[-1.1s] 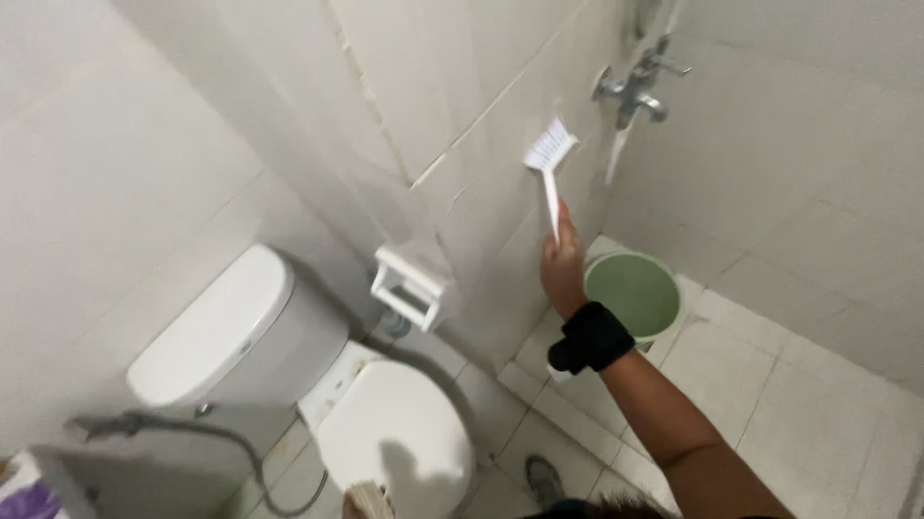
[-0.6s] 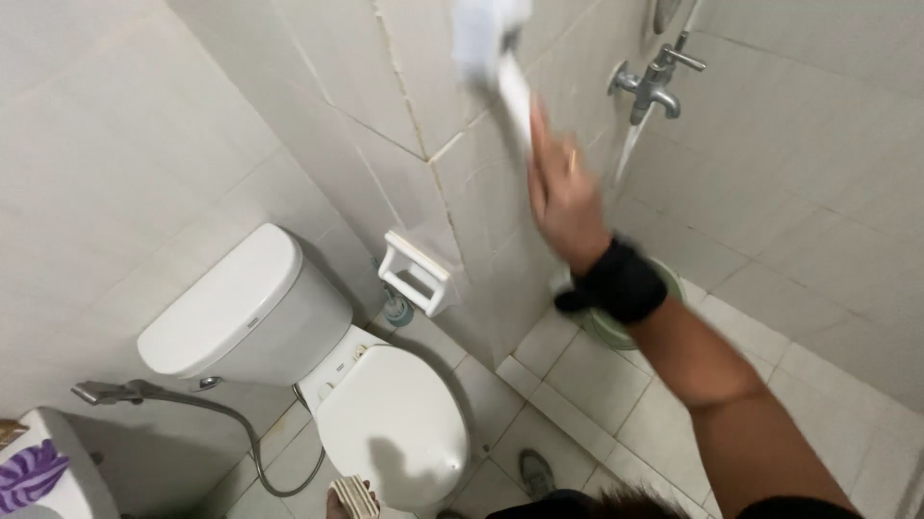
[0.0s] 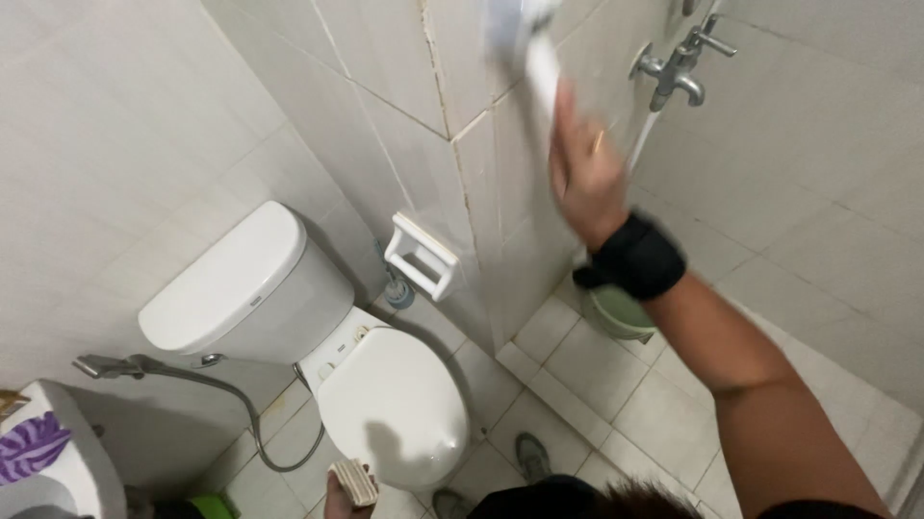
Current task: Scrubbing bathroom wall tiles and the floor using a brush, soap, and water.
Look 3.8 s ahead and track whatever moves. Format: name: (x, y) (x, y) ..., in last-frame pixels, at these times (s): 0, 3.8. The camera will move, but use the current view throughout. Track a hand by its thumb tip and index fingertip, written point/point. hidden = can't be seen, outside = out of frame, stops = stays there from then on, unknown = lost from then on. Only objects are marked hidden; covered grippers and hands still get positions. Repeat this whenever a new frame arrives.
white scrub brush with handle: (537, 58) (629, 103)
right hand: (557, 146)/(556, 110) (638, 149)/(647, 119)

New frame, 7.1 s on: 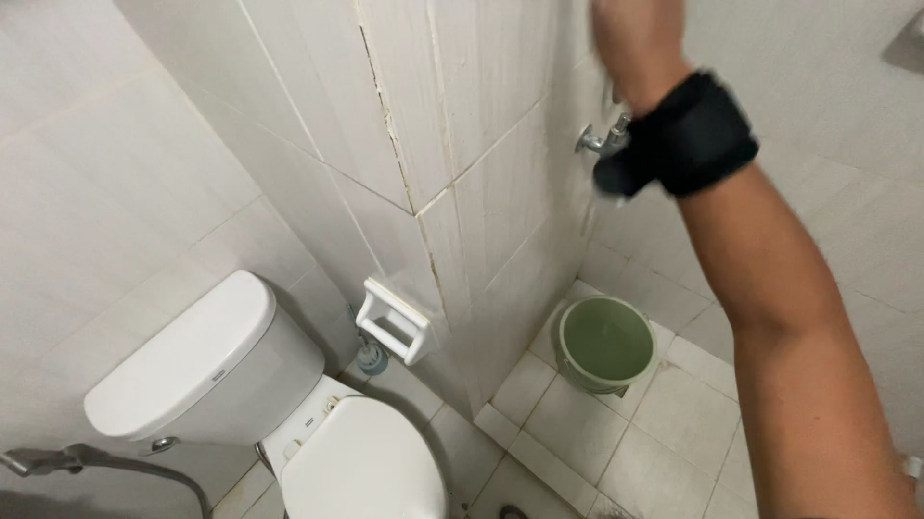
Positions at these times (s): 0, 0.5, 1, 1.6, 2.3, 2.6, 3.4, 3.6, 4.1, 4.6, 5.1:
white scrub brush with handle: hidden hidden hidden (490, 186) (415, 307) (449, 368) (405, 352) (491, 309) (513, 246) (531, 263) (542, 233)
cream ridged soap bar: hidden hidden outside (306, 412) (278, 510) outside outside outside outside outside outside
right hand: outside/(596, 9) (560, 13)/(562, 25) (533, 133)/(526, 121) (514, 221)/(494, 201) (432, 368)/(438, 334) (452, 414)/(461, 381) (431, 406)/(436, 369) (490, 356)/(500, 326) (518, 298)/(528, 269) (532, 296)/(541, 275) (543, 271)/(553, 247)

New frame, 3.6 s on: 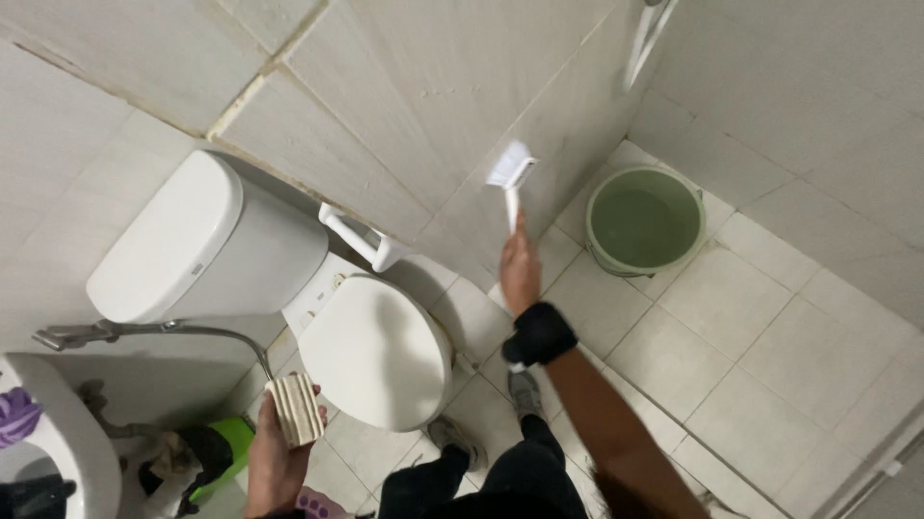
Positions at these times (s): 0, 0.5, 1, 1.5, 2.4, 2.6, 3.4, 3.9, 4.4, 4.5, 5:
white scrub brush with handle: (513, 185) (544, 106) (570, 130) (583, 89) outside (543, 12) (485, 1) (413, 62) (399, 49) (407, 4) (402, 140)
cream ridged soap bar: (294, 409) (297, 423) (299, 426) (313, 424) (312, 414) (320, 404) (298, 402) (298, 406) (280, 423) stops
left hand: (267, 395)/(299, 379) (264, 409)/(295, 392) (266, 411)/(298, 401) (284, 408)/(316, 395) (280, 403)/(310, 387) (287, 399)/(317, 381) (265, 394)/(299, 378) (264, 398)/(298, 380) (243, 422)/(274, 402) stops
right hand: (507, 237)/(520, 204) (544, 172)/(560, 137) (566, 172)/(580, 146) (579, 140)/(596, 108) (560, 2)/outside (542, 92)/(559, 46) (520, 83)/(525, 37) (469, 133)/(461, 88) (464, 115)/(436, 66) (462, 81)/(437, 35) (462, 169)/(422, 143)

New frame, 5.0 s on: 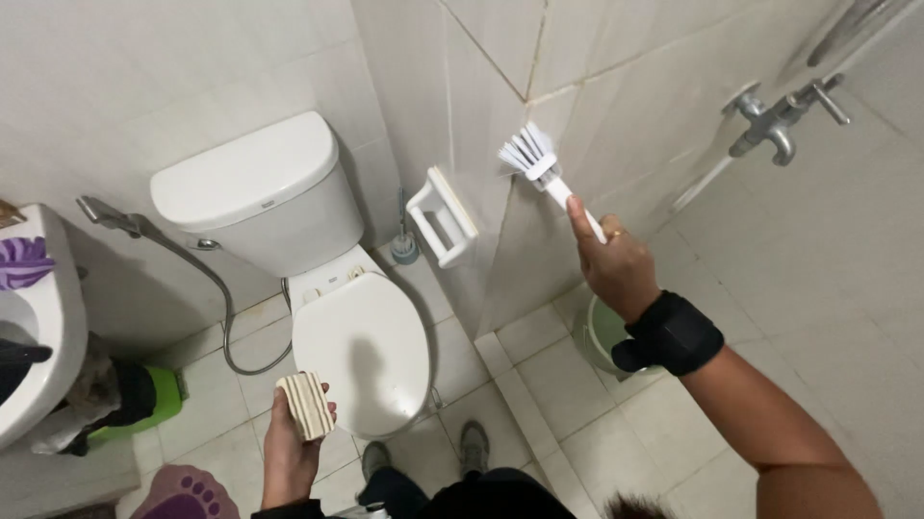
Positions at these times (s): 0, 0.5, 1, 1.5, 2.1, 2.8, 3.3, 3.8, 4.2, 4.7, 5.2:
white scrub brush with handle: (553, 183) (574, 147) (448, 380) (251, 423) (32, 337) (30, 202) (74, 231) (13, 251) (82, 330) outside (344, 456)
cream ridged soap bar: (306, 405) (296, 404) (180, 441) outside outside outside outside outside outside (156, 441) (310, 424)
black plastic water dipper: (12, 369) (12, 369) (12, 369) (12, 369) (12, 369) (12, 369) outside outside (28, 350) (246, 505) (297, 457)
left hand: (276, 390)/(306, 377) (263, 394)/(294, 376) (140, 435)/(179, 416) outside/(10, 495) outside outside outside outside outside (150, 420)/(184, 428) (321, 411)/(328, 403)
right hand: (591, 224)/(577, 193) (601, 214)/(593, 181) (471, 412)/(455, 377) (287, 457)/(270, 426) (79, 370)/(46, 349) (38, 252)/(64, 230) (80, 278)/(96, 266) (7, 313)/(22, 293) (51, 418)/(69, 403) outside (310, 510)/(325, 509)

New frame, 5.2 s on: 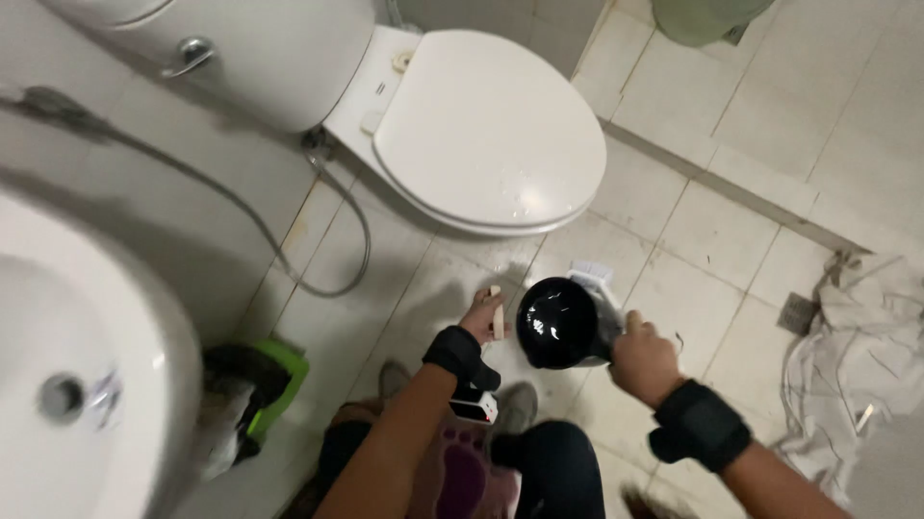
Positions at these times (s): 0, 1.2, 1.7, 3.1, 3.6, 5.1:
white scrub brush with handle: (603, 293) (572, 275) (623, 301) (708, 357) (568, 269) (518, 283)
cream ridged soap bar: (497, 314) hidden (482, 274) (498, 293) (466, 294) (436, 310)
black plastic water dipper: (559, 323) (542, 290) (587, 302) (648, 336) stops
left hand: (503, 292)/(494, 287) (511, 267)/(504, 265) (489, 254)/(482, 250) (501, 278)/(501, 280) (465, 281)/(469, 285) (435, 296)/(437, 294)
right hand: (614, 362)/(627, 351) (572, 308)/(578, 308) (594, 343)/(613, 337) (655, 363)/(681, 369) (571, 300)/(579, 285) (527, 308)/(536, 293)

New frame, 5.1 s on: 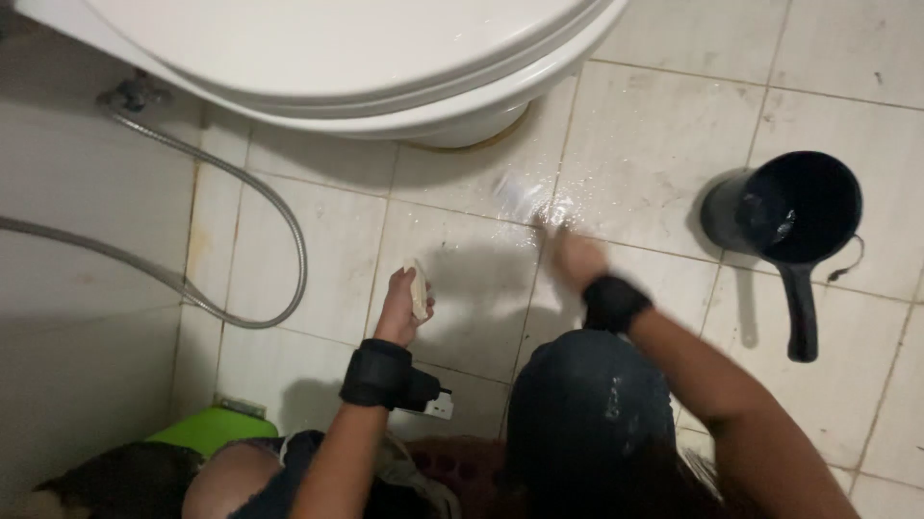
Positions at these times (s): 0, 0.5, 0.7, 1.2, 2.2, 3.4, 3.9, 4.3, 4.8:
white scrub brush with handle: (531, 206) (512, 214) (570, 167) (553, 189) (481, 232) (380, 293) (399, 184) (454, 159) (387, 104)
cream ridged soap bar: (419, 291) (395, 288) hidden hidden hidden (257, 263) stops
left hand: (407, 270)/(412, 267) (392, 264)/(399, 270) (418, 260)/(398, 256) (465, 259)/(457, 227) (414, 242)/(399, 215) (249, 249)/(216, 235) (256, 259)/(220, 244) stops
right hand: (559, 239)/(565, 211) (546, 246)/(525, 216) (595, 211)/(584, 175) (585, 234)/(571, 197) (506, 262)/(498, 234) (414, 301)/(392, 278) (428, 215)/(412, 189) (460, 201)/(465, 195) (426, 140)/(416, 103)

